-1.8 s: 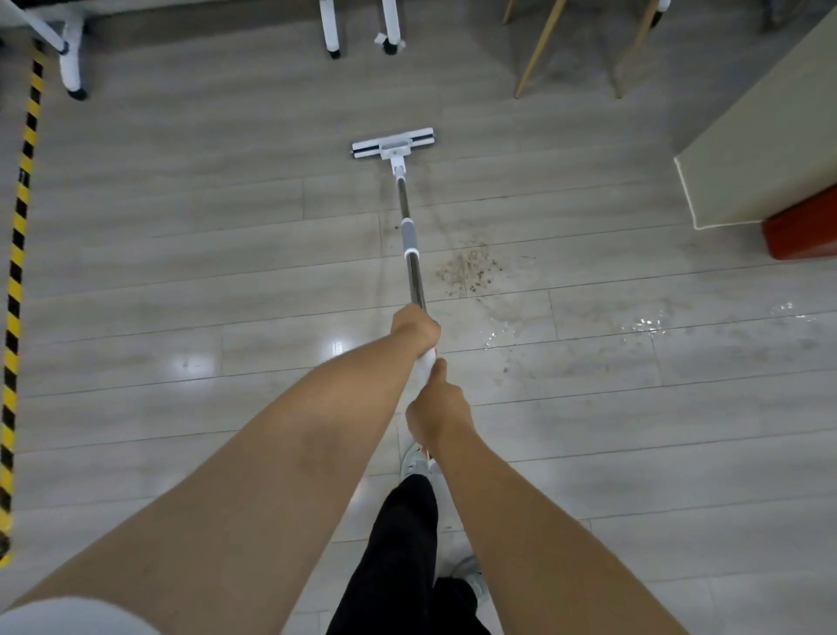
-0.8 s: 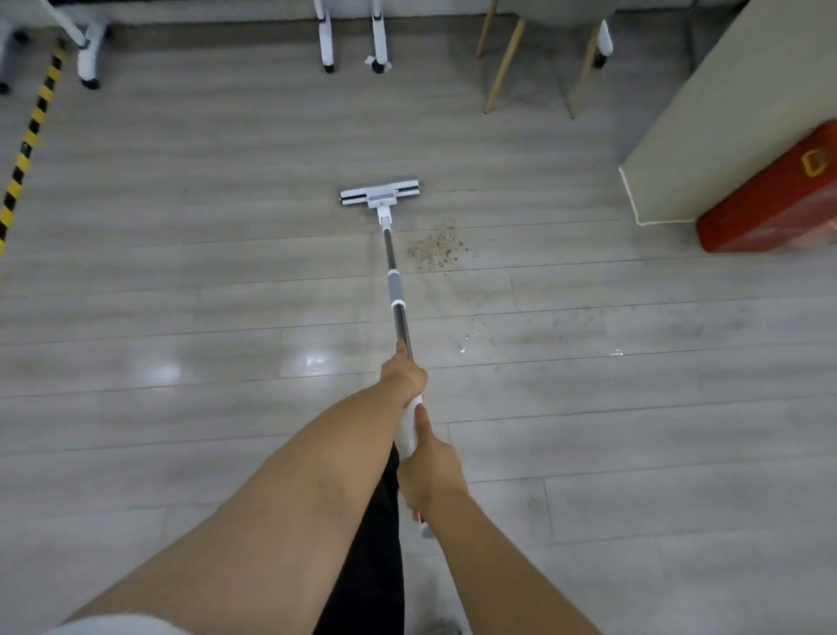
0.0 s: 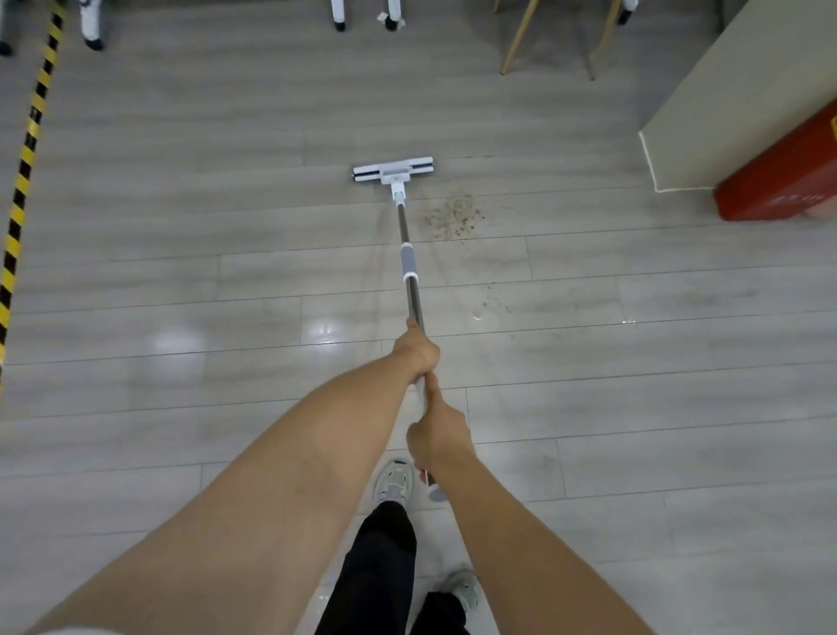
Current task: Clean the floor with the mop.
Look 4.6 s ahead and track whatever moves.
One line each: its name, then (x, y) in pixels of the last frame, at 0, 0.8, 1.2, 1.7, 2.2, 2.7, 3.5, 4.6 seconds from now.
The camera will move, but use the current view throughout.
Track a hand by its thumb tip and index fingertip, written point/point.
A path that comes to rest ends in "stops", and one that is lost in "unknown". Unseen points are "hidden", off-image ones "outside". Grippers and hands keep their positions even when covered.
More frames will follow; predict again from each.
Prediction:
white sponge mop with metal handle: (413, 291) (398, 261) (416, 362) (450, 599) (406, 486) (377, 341) (374, 329) outside
left hand: (424, 351)/(408, 315) (414, 317)/(398, 283) (434, 411)/(416, 373) outside/(446, 576) (421, 534)/(401, 484) (389, 391)/(374, 355) (383, 373)/(375, 340) outside
right hand: (429, 435)/(431, 364) (410, 394)/(409, 397) (433, 526)/(438, 526) outside outside (374, 509)/(370, 504) (368, 474)/(363, 465) outside

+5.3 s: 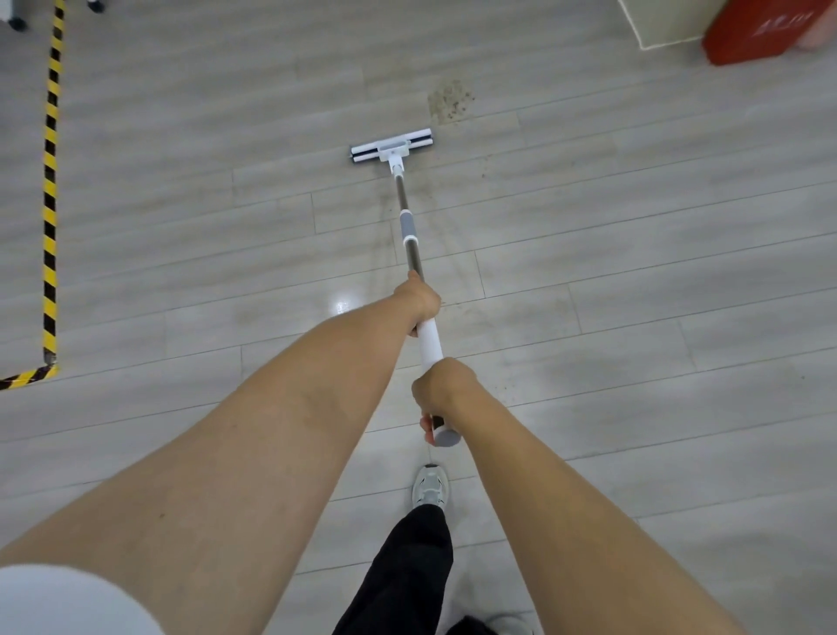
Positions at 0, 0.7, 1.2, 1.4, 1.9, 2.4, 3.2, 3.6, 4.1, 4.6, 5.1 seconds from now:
white sponge mop with metal handle: (413, 254) (471, 450) outside outside (491, 553) (510, 582) outside outside outside (512, 557) (520, 466)
left hand: (427, 304)/(412, 274) (490, 495)/(462, 444) outside outside (507, 575)/(483, 521) (529, 611)/(494, 544) outside outside outside/(518, 614) (547, 604)/(537, 579) (537, 482)/(536, 475)
right hand: (430, 406)/(427, 403) outside outside outside outside outside outside outside outside outside outside/(607, 634)

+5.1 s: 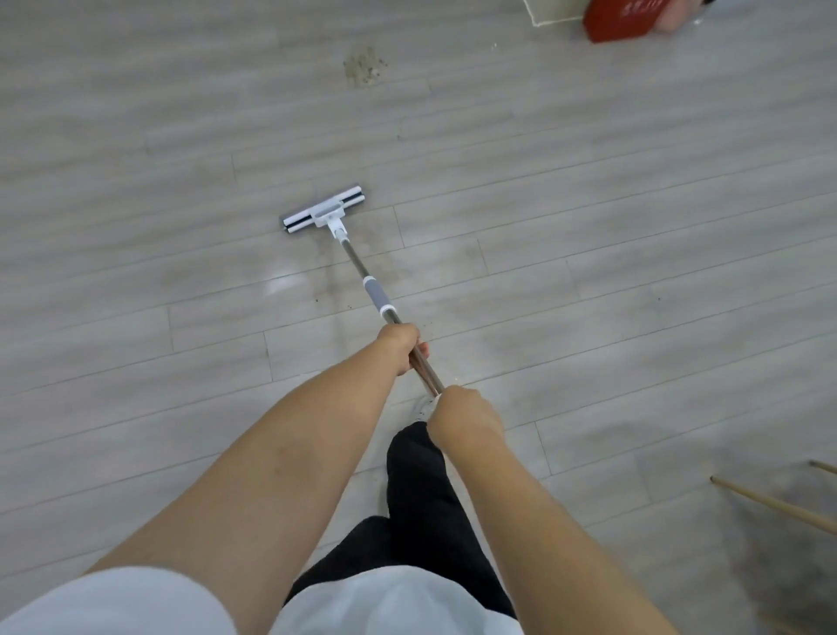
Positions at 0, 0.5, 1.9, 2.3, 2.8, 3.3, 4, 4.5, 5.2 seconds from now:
white sponge mop with metal handle: (392, 318) (385, 260) outside outside outside outside outside outside outside
left hand: (413, 340)/(414, 338) (400, 287)/(403, 287) outside outside outside outside (397, 20)/(395, 28) (377, 3)/(376, 6) outside
right hand: (448, 419)/(447, 413) (452, 356)/(448, 356) outside outside outside outside (397, 3)/(401, 18) outside outside

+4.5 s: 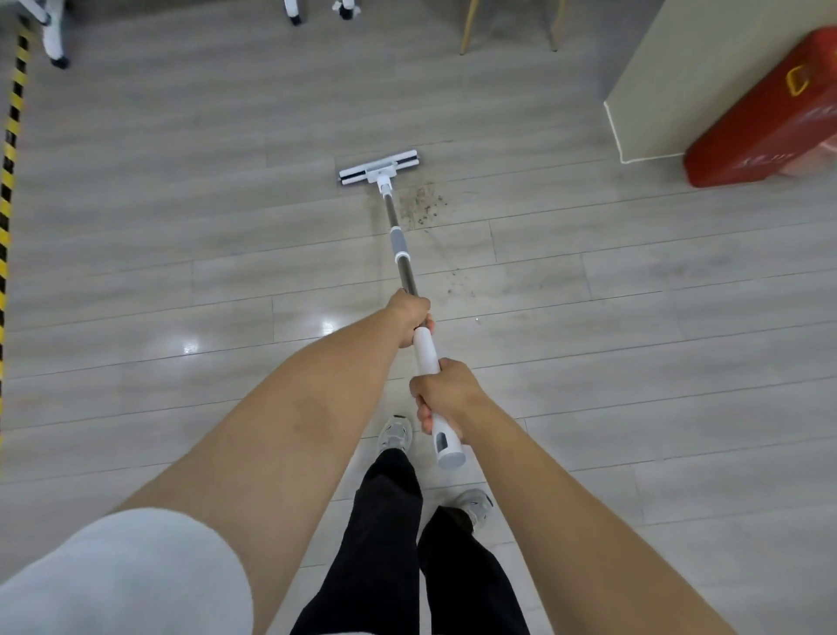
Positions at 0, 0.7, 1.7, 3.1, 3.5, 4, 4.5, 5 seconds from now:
white sponge mop with metal handle: (405, 271) (379, 185) (476, 452) (447, 349) (480, 535) outside (463, 606) (459, 569)
left hand: (423, 309)/(422, 303) (395, 224)/(388, 211) (489, 497)/(465, 446) (455, 387)/(445, 354) (487, 566)/(472, 511) outside (468, 619)/(462, 578) (463, 595)/(458, 544)
right hand: (420, 395)/(420, 385) (384, 268)/(389, 269) (505, 607)/(517, 621) (464, 466)/(473, 484) outside outside outside outside

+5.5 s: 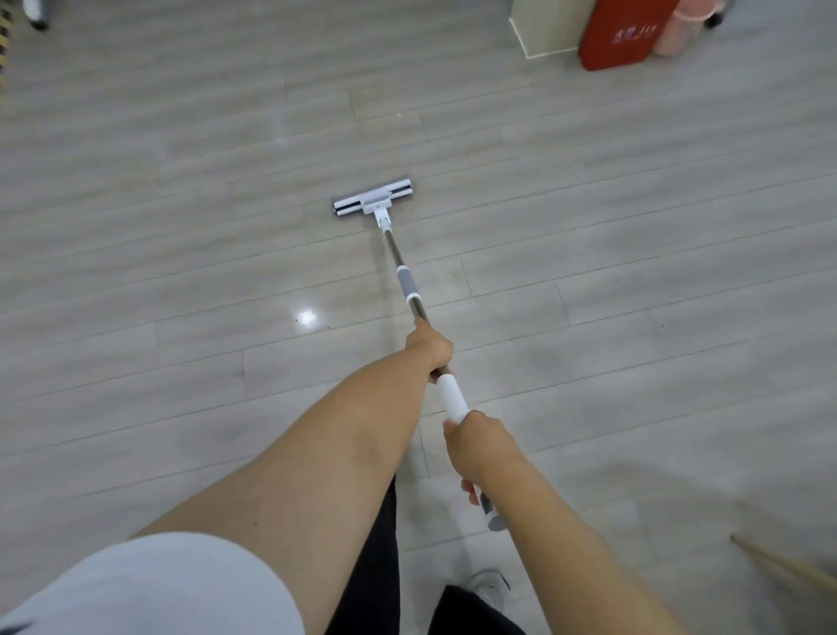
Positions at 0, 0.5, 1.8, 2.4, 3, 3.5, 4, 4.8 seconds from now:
white sponge mop with metal handle: (418, 310) (468, 433) (417, 356) outside outside (424, 476) (430, 400) (505, 283)
left hand: (435, 356)/(423, 325) (483, 478)/(462, 428) (430, 397)/(424, 362) outside outside (440, 517)/(426, 463) (453, 437)/(435, 401) (516, 321)/(515, 319)
right hand: (454, 423)/(467, 441) (521, 598)/(535, 626) (450, 479)/(458, 501) outside outside outside (480, 552)/(499, 572) (641, 406)/(621, 395)

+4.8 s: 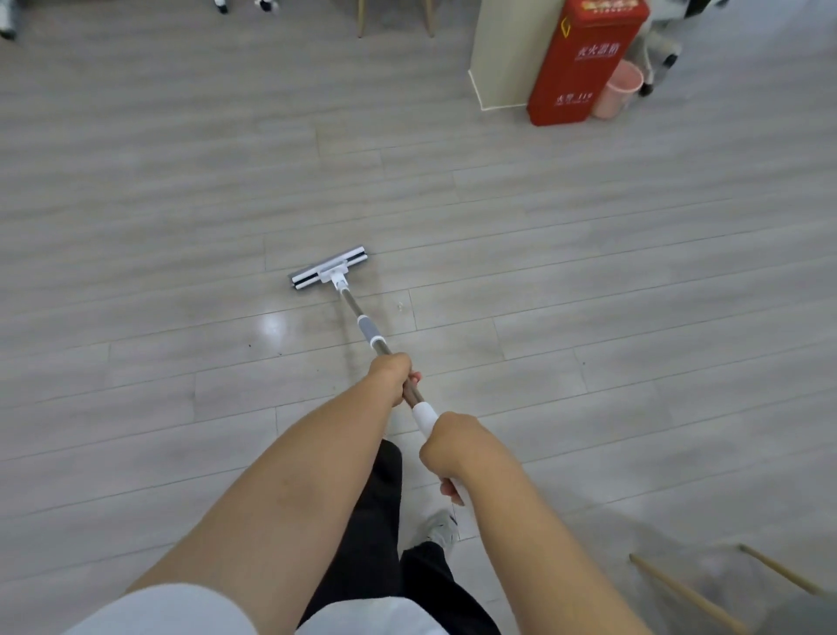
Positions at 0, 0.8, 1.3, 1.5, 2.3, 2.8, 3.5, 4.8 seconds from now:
white sponge mop with metal handle: (383, 350) (385, 101) outside outside outside outside (370, 58) (326, 41)
left hand: (404, 374)/(406, 370) (403, 152)/(405, 146) (434, 46)/(440, 53) (426, 15)/(430, 20) outside (360, 7)/(360, 13) (377, 89)/(375, 91) (334, 72)/(332, 73)
right hand: (443, 458)/(442, 446) (458, 158)/(450, 163) (476, 47)/(477, 59) (460, 11)/(463, 24) outside outside/(361, 3) (381, 98)/(385, 103) (330, 79)/(334, 86)

